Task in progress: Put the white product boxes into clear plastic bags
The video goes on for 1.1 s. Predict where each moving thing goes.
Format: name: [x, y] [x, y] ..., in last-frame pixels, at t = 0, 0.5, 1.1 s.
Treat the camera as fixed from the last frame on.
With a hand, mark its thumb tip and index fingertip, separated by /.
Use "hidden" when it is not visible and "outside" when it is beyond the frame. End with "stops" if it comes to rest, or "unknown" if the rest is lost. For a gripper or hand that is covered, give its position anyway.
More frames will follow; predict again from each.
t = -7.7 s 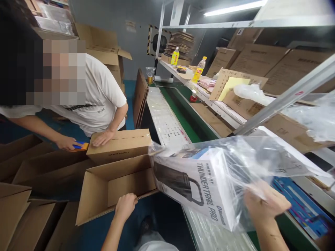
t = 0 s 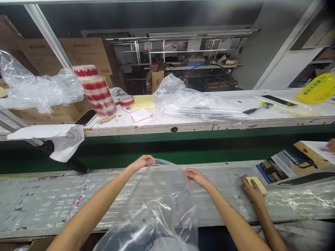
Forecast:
clear plastic bag: [157, 209] [139, 215] [158, 213]
left hand: [157, 161]/[154, 162] [155, 159]/[158, 161] [167, 179]/[156, 171]

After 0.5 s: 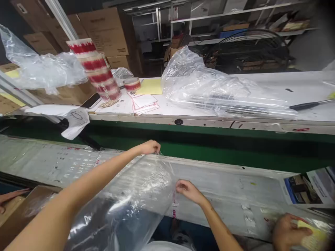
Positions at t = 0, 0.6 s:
clear plastic bag: [128, 202] [143, 208]
left hand: [154, 152]/[157, 154] [158, 177]/[147, 166]
right hand: [175, 188]/[177, 190] [195, 199]/[198, 204]

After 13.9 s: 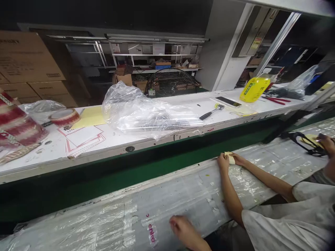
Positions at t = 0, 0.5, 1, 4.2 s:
clear plastic bag: hidden hidden [158, 123] [163, 192]
right hand: [175, 224]/[170, 223] [190, 124]/[191, 122] [175, 125]/[179, 128] [173, 198]/[171, 191]

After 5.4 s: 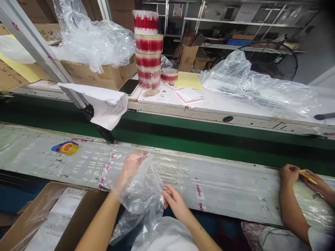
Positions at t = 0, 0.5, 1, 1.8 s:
clear plastic bag: [139, 199] [151, 194] [160, 193] [175, 219]
left hand: [148, 156]/[147, 161] [174, 155]/[180, 157] [182, 146]/[177, 148] [193, 164]/[193, 166]
right hand: [163, 190]/[159, 188] [176, 179]/[168, 174] [200, 179]/[195, 174] [212, 204]/[209, 207]

